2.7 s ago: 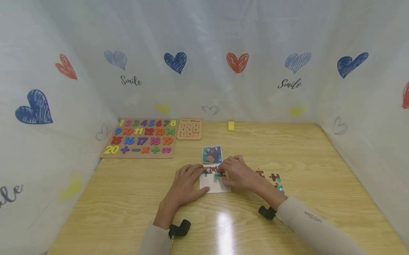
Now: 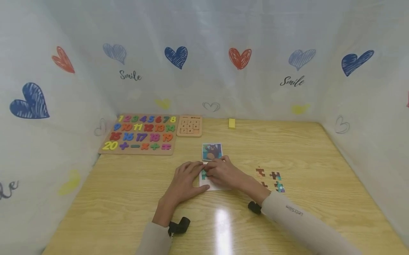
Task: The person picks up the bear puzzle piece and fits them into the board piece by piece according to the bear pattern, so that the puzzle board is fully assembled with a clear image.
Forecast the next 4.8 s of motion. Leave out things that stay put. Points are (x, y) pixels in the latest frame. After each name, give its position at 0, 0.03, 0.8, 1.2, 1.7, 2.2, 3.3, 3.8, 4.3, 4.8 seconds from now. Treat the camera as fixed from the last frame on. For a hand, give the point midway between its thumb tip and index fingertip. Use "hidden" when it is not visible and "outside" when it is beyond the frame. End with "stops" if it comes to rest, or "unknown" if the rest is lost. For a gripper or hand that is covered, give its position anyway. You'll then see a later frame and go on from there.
right hand: (205, 179) (205, 179) (206, 179) (205, 178) (208, 177) (236, 163) (260, 174) (261, 173) (259, 169) (254, 168)

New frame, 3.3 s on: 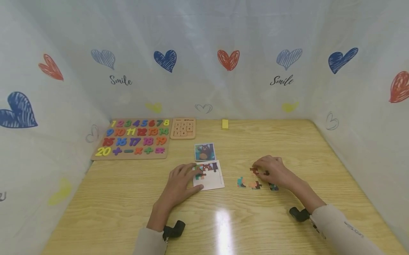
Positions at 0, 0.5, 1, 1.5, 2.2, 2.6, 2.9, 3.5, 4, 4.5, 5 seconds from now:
brown bear-chest puzzle piece: (255, 171) (254, 170) (253, 167) (248, 165) (241, 165) (235, 166) (230, 168) (222, 170) (218, 170) (213, 171) (209, 173)
right hand: (254, 173) (254, 172) (252, 169) (247, 167) (240, 168) (233, 169) (227, 170) (220, 171) (215, 172) (211, 173) (208, 173)

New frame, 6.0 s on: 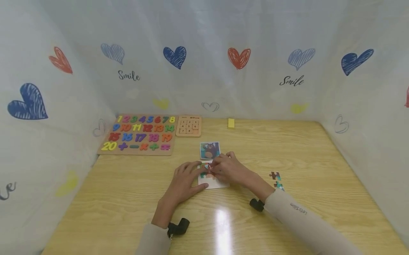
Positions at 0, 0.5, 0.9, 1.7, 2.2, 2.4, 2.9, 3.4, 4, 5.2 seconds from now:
dark brown and teal puzzle piece: (275, 176) (275, 176) (275, 176) (275, 176) (275, 176) (275, 176) (275, 176) (275, 176) (276, 175) (269, 170)
right hand: (210, 176) (210, 176) (212, 176) (252, 170) (263, 170) (267, 170) (273, 171) (276, 174) (278, 177) (271, 172)

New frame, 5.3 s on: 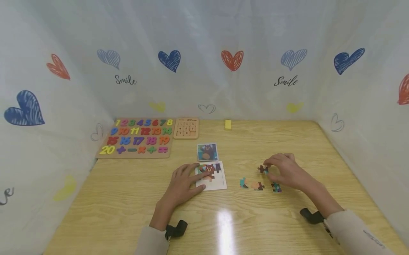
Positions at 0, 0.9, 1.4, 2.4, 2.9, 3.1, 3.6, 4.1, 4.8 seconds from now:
dark brown and teal puzzle piece: (263, 169) (251, 168) (246, 168) (236, 168) (230, 169) (229, 169) (223, 171) (219, 172) (217, 174)
right hand: (266, 172) (253, 171) (247, 170) (237, 171) (232, 172) (230, 172) (225, 174) (221, 175) (216, 178)

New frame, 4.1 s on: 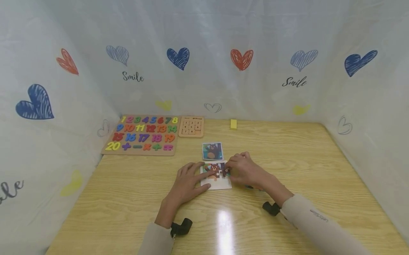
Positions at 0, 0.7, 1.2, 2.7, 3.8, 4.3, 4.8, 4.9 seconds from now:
turquoise corner puzzle piece: (249, 186) (249, 186) (249, 186) (247, 182) (230, 176) (224, 175) (220, 176) (219, 176)
right hand: (227, 175) (222, 177) (238, 175) (246, 182) (232, 180) (225, 179) (220, 178) (219, 179)

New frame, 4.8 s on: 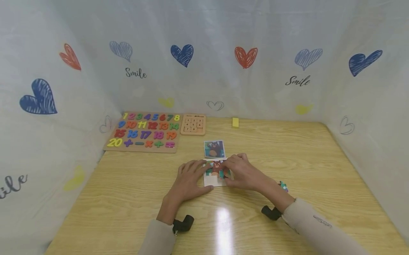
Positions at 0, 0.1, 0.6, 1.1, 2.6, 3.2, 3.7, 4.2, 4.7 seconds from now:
turquoise corner puzzle piece: (222, 174) (222, 174) (217, 176) (213, 177) stops
right hand: (222, 177) (221, 177) (216, 178) (213, 181) (209, 183) (211, 184) (236, 178) (258, 181) (263, 186)

